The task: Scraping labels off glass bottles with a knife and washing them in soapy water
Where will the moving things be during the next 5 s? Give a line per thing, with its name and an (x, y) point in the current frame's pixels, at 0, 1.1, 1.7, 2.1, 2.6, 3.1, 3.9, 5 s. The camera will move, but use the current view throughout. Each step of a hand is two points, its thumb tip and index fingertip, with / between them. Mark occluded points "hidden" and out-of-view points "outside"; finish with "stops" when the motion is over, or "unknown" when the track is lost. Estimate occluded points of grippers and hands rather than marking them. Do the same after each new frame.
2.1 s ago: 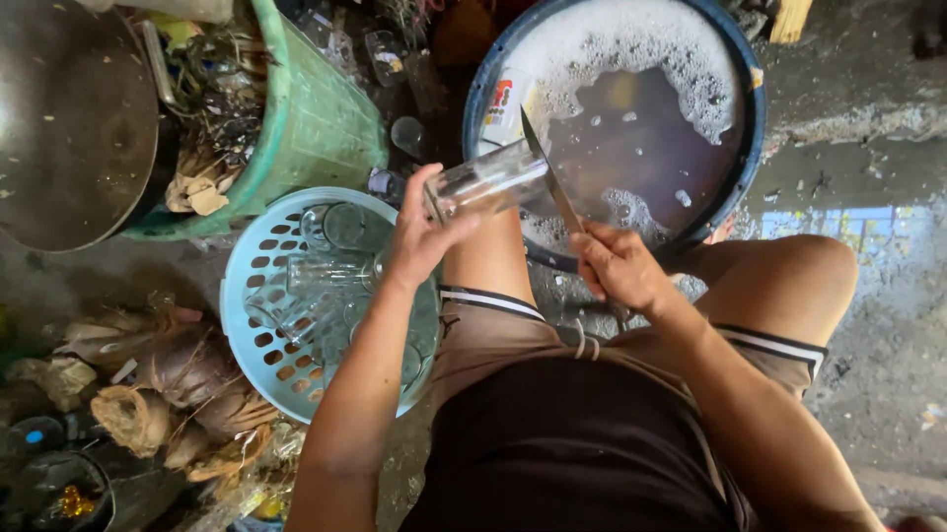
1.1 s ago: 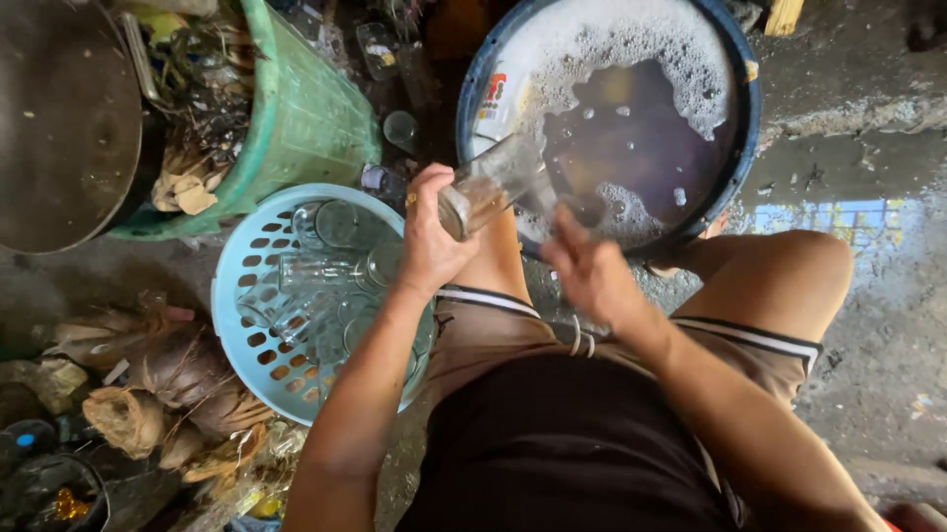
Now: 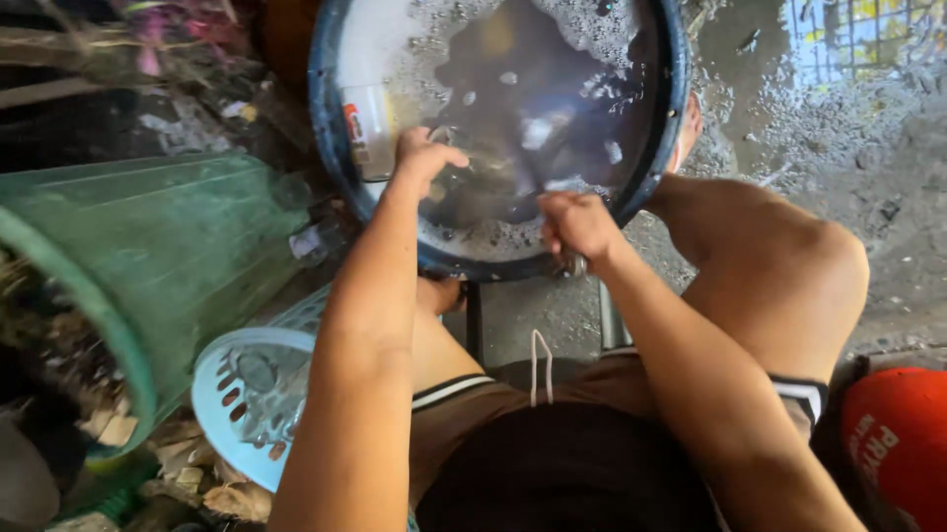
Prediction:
kitchen knife: (545, 201) (462, 279) (455, 318) (427, 341) (411, 325) (405, 329) (473, 280) (396, 410)
clear glass jar: (476, 154) (404, 155) (376, 208) (366, 235) (340, 272) (338, 301) (334, 302) (381, 363)
left hand: (467, 164)/(450, 144) (341, 172)/(375, 171) (339, 240)/(361, 237) (310, 274)/(380, 271) (295, 318)/(339, 305) (284, 337)/(337, 324) (316, 336)/(315, 316) (381, 382)/(360, 396)
right hand: (546, 206)/(541, 217) (478, 334)/(468, 290) (470, 383)/(460, 329) (470, 378)/(455, 337) (448, 376)/(426, 329) (437, 388)/(421, 342) (481, 335)/(475, 287) (443, 452)/(421, 404)

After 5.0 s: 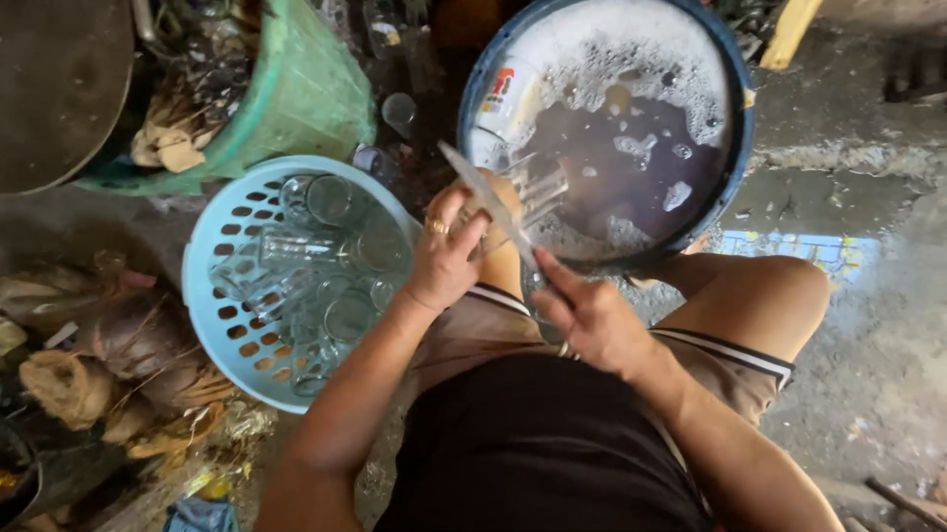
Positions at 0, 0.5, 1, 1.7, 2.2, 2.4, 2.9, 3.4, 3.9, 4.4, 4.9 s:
kitchen knife: (516, 236) (589, 239) (644, 242) (653, 243) (678, 166) (711, 144) (725, 110) (733, 112) (745, 104) (740, 126) (697, 165)
clear glass jar: (518, 201) (418, 199) (256, 317) (311, 284) hidden hidden hidden hidden hidden hidden hidden
glass jar with red and white label: (503, 93) (503, 93) (503, 93) (503, 93) (503, 93) (503, 93) (490, 104) (542, 123) (590, 149) (609, 131) (579, 89)
left hand: (485, 230)/(498, 210) (419, 245)/(369, 185) (269, 334)/(213, 326) (363, 297)/(338, 248) (357, 282)/(324, 222) (435, 185)/(414, 133) (502, 147)/(471, 121) (551, 160)/(528, 143) (587, 187)/(563, 161) (593, 153)/(599, 112) (555, 127)/(556, 47)
right hand: (539, 285)/(535, 244) (643, 244)/(646, 247) (639, 261)/(641, 270) (641, 258)/(651, 247) (666, 196)/(673, 190) (694, 160)/(699, 159) (711, 120)/(726, 117) (718, 123)/(730, 116) (731, 117)/(742, 109) (721, 133)/(725, 136) (674, 199)/(675, 203)

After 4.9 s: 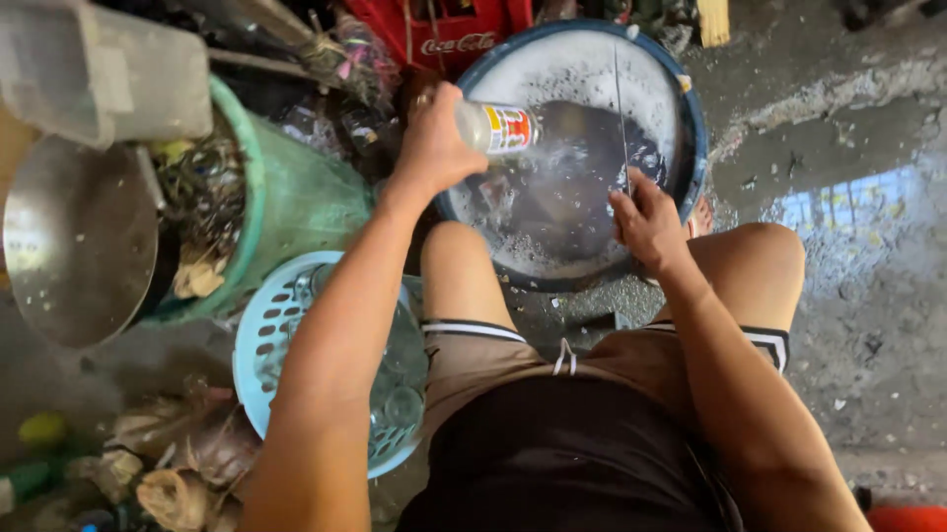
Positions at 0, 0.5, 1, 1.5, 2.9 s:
kitchen knife: (624, 155) (512, 246) (488, 215) (513, 205) (458, 233)
glass jar with red and white label: (493, 129) (470, 212) (462, 212) (472, 223) (459, 227)
left hand: (481, 165)/(457, 104) (467, 250)/(432, 204) (462, 254)/(431, 210) (465, 253)/(438, 220) (452, 263)/(422, 225)
right hand: (614, 191)/(621, 194) (504, 260)/(501, 242) (488, 234)/(489, 220) (512, 242)/(515, 230) (480, 259)/(478, 236)

